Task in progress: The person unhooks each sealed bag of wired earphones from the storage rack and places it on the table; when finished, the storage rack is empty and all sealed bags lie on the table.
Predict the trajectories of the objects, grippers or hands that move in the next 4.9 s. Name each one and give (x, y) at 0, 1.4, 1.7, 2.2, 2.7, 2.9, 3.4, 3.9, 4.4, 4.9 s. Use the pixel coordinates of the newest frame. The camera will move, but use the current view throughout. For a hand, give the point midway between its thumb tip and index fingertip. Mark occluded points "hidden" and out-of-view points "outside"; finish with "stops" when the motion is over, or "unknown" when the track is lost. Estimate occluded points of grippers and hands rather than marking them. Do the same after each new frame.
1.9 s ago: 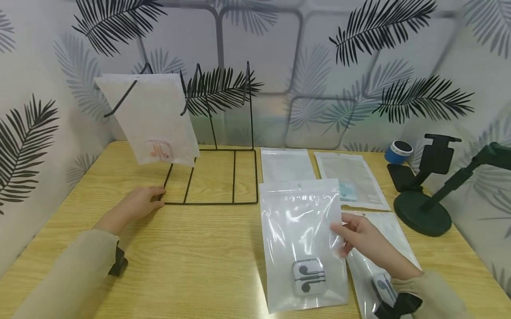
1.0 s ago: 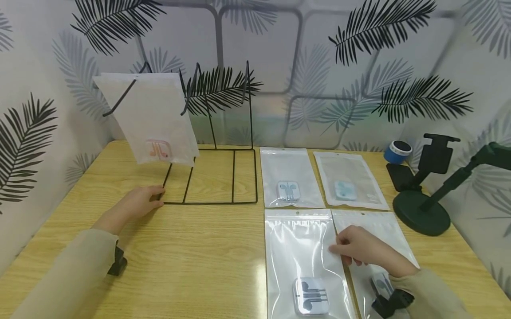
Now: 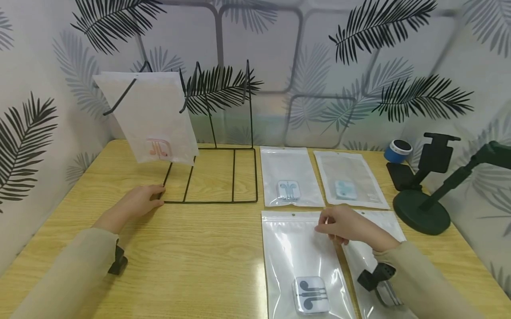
clear bag of pink earphones: (151, 117) (151, 117) (151, 117) (151, 117) (151, 117) (153, 116) (152, 116) (149, 117) (148, 120) (145, 126)
left hand: (174, 192) (173, 192) (173, 190) (138, 147) (134, 127) (135, 128) (142, 134) (148, 135) (144, 135) (138, 140)
right hand: (315, 225) (243, 200) stops

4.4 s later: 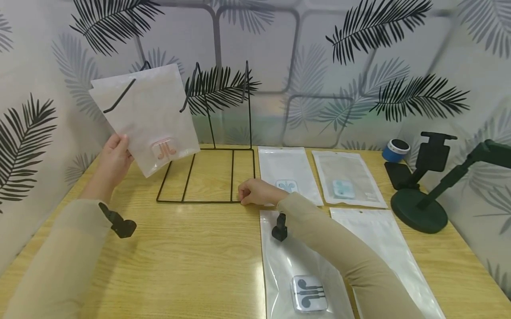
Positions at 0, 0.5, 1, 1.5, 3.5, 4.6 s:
clear bag of pink earphones: (147, 121) (143, 126) (138, 140) (132, 152) (208, 234) (205, 262)
left hand: (143, 135) (137, 141) (130, 148) (124, 159) (188, 219) (182, 247)

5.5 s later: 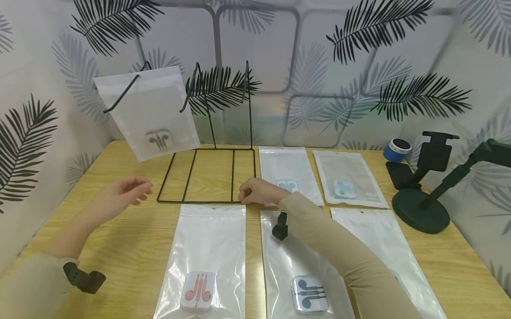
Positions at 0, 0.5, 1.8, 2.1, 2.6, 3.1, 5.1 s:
frosted bag of black earphones: (150, 113) (150, 113) (148, 112) (147, 118) (143, 128) (136, 137) hidden
left hand: (161, 185) (129, 139) (139, 119) (133, 120) (125, 125) (118, 132) unknown

